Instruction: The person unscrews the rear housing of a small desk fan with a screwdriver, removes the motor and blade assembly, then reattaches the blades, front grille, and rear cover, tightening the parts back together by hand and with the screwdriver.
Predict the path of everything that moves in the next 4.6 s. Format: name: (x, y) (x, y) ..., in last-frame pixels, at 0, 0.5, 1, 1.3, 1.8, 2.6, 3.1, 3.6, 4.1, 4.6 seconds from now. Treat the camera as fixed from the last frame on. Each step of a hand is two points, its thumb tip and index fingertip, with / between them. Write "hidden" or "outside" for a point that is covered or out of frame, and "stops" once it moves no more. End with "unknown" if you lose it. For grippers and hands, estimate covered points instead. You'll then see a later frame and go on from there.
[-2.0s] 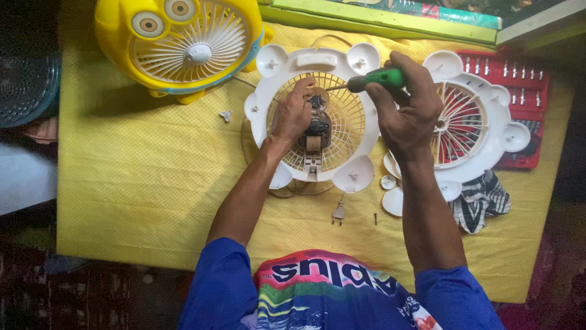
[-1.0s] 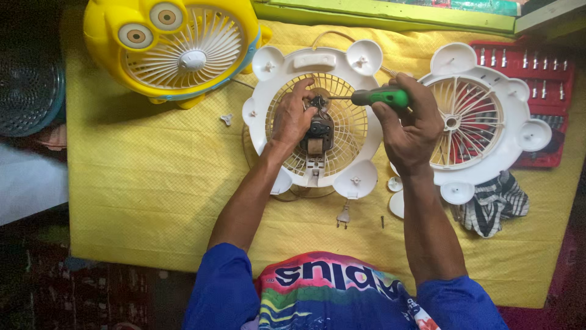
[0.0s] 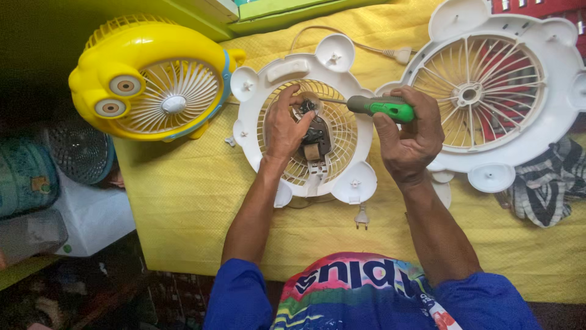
green and black screwdriver: (370, 106) (370, 105) (359, 107) (348, 110) (336, 109) (320, 115) (306, 116) (280, 122) (283, 122) (306, 106)
left hand: (312, 114)/(296, 86) (312, 114)/(296, 86) (311, 116)/(296, 89) (312, 114)/(296, 87) (315, 117)/(302, 92) (309, 114)/(306, 93) (316, 117)/(316, 101) (317, 117)/(316, 96) (323, 120)/(317, 100) (323, 119)/(317, 97)
right hand: (377, 117)/(403, 91) (376, 116)/(403, 89) (364, 120)/(388, 92) (350, 121)/(369, 92) (337, 120)/(350, 89) (328, 124)/(328, 95) (305, 130)/(300, 94) (293, 120)/(267, 101) (282, 121)/(272, 106) (292, 115)/(316, 95)

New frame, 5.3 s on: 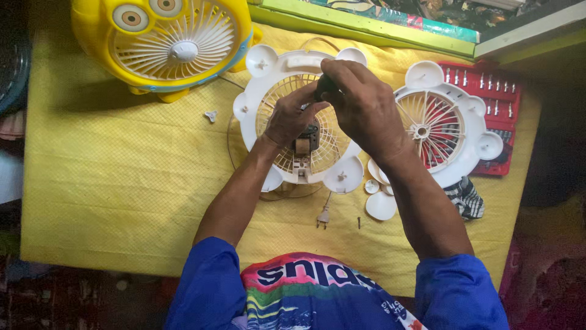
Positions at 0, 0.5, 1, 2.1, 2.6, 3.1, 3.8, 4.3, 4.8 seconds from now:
green and black screwdriver: (326, 86) (337, 83) (361, 93) (330, 89) (326, 89) (310, 100) (312, 89) (314, 89) (313, 83)
left hand: (328, 106)/(326, 82) (323, 104)/(321, 74) (307, 110)/(307, 79) (292, 100)/(300, 78) (294, 103)/(300, 78) (290, 105)/(302, 78) (304, 102)/(307, 98) (303, 102)/(306, 97) (307, 102)/(310, 91)
right hand: (325, 91)/(324, 66) (332, 90)/(341, 62) (367, 100)/(387, 75) (329, 98)/(340, 68) (328, 99)/(337, 68) (312, 111)/(304, 87) (315, 93)/(311, 70) (317, 92)/(315, 66) (308, 93)/(312, 57)

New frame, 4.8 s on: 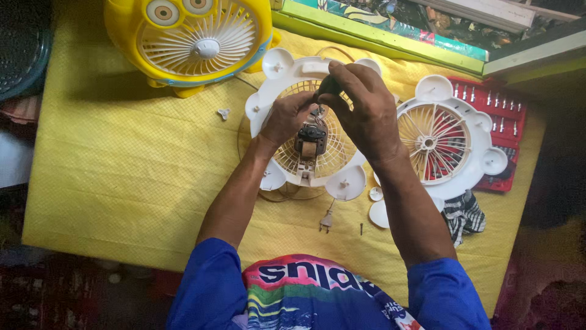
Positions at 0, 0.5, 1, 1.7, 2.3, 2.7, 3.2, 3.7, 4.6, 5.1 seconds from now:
green and black screwdriver: (328, 88) (317, 96) (317, 98) (318, 96) (316, 90) (313, 84) (355, 82) (370, 88) (394, 135) (401, 168)
left hand: (316, 107)/(320, 95) (313, 109)/(314, 101) (312, 110)/(316, 100) (312, 109)/(315, 99) (309, 108)/(315, 95) (311, 107)/(313, 98) (309, 108)/(320, 86) (311, 110)/(316, 80) (312, 192)/(311, 170) (307, 189)/(309, 177)
right hand: (321, 97)/(330, 63) (315, 101)/(316, 76) (312, 104)/(305, 73) (312, 103)/(305, 70) (313, 106)/(312, 69) (306, 98)/(316, 71) (353, 84)/(377, 72) (393, 90)/(416, 81) (432, 162)/(447, 155) (451, 217)/(457, 210)

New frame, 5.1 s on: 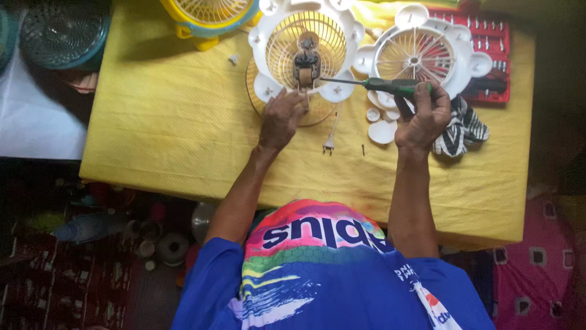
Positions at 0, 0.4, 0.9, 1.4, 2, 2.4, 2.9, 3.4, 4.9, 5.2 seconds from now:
green and black screwdriver: (383, 85) (363, 122) (354, 133) (357, 151) (360, 162) (358, 159) (345, 162) stops
long dark screw: (363, 149) (363, 149) (363, 149) (363, 149) (363, 149) (363, 143) (363, 133) (337, 125) (309, 44) (310, 48)
left hand: (304, 110)/(303, 98) (302, 138)/(301, 128) (305, 146)/(304, 137) (326, 157)/(324, 150) (352, 144)/(353, 137) (356, 147)/(356, 133) (354, 131)/(348, 119) (332, 124)/(327, 104) (268, 57)/(278, 34) (259, 52)/(268, 35)
right hand: (423, 86)/(429, 83) (393, 117)/(394, 113) (380, 130)/(383, 123) (384, 148)/(388, 139) (388, 159)/(392, 150) (379, 153)/(380, 150) (368, 139)/(368, 129) (340, 126)/(338, 123) (316, 49)/(316, 43) (315, 54)/(316, 48)

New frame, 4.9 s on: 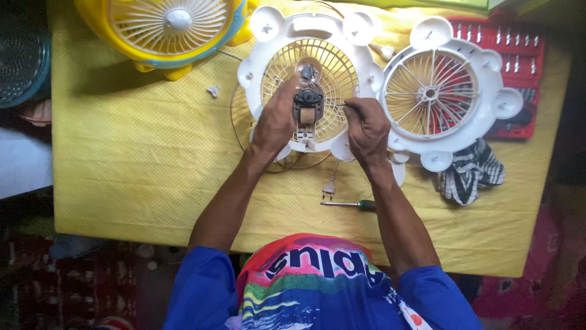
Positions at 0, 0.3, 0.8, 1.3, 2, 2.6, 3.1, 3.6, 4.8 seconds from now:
left hand: (284, 101)/(297, 73) (274, 100)/(285, 79) (264, 106)/(277, 90) (312, 127)/(305, 80) (311, 127)/(313, 90) (316, 128)/(315, 89) (306, 134)/(310, 95) (310, 131)/(307, 95) (298, 137)/(316, 93)
right hand: (347, 107)/(349, 101) (344, 109)/(347, 103) (340, 113)/(342, 108) (346, 110)/(349, 104) (339, 112)/(341, 105) (343, 114)/(346, 106) (336, 112)/(337, 108) (338, 112)/(340, 105) (334, 111)/(335, 104)

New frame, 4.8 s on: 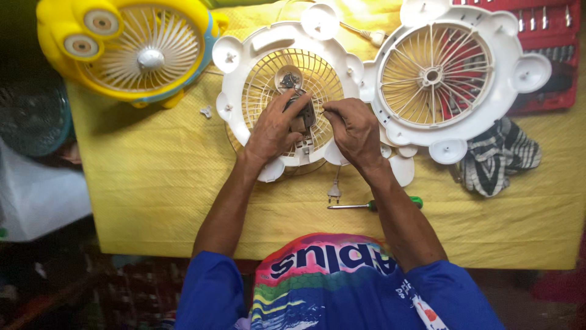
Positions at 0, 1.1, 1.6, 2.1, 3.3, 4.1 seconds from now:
long dark screw: (321, 112) (319, 119) (311, 118) (305, 116) (312, 112) hidden
left hand: (301, 141)/(309, 95) (292, 128)/(299, 108) (299, 139)/(300, 106) (300, 140)/(297, 99) (276, 124)/(280, 96) (293, 139)/(293, 124)
right hand: (327, 113)/(327, 106) (320, 120)/(320, 114) (310, 117)/(310, 114) (305, 118)/(305, 113) (311, 118)/(313, 110) (340, 129)/(339, 121)

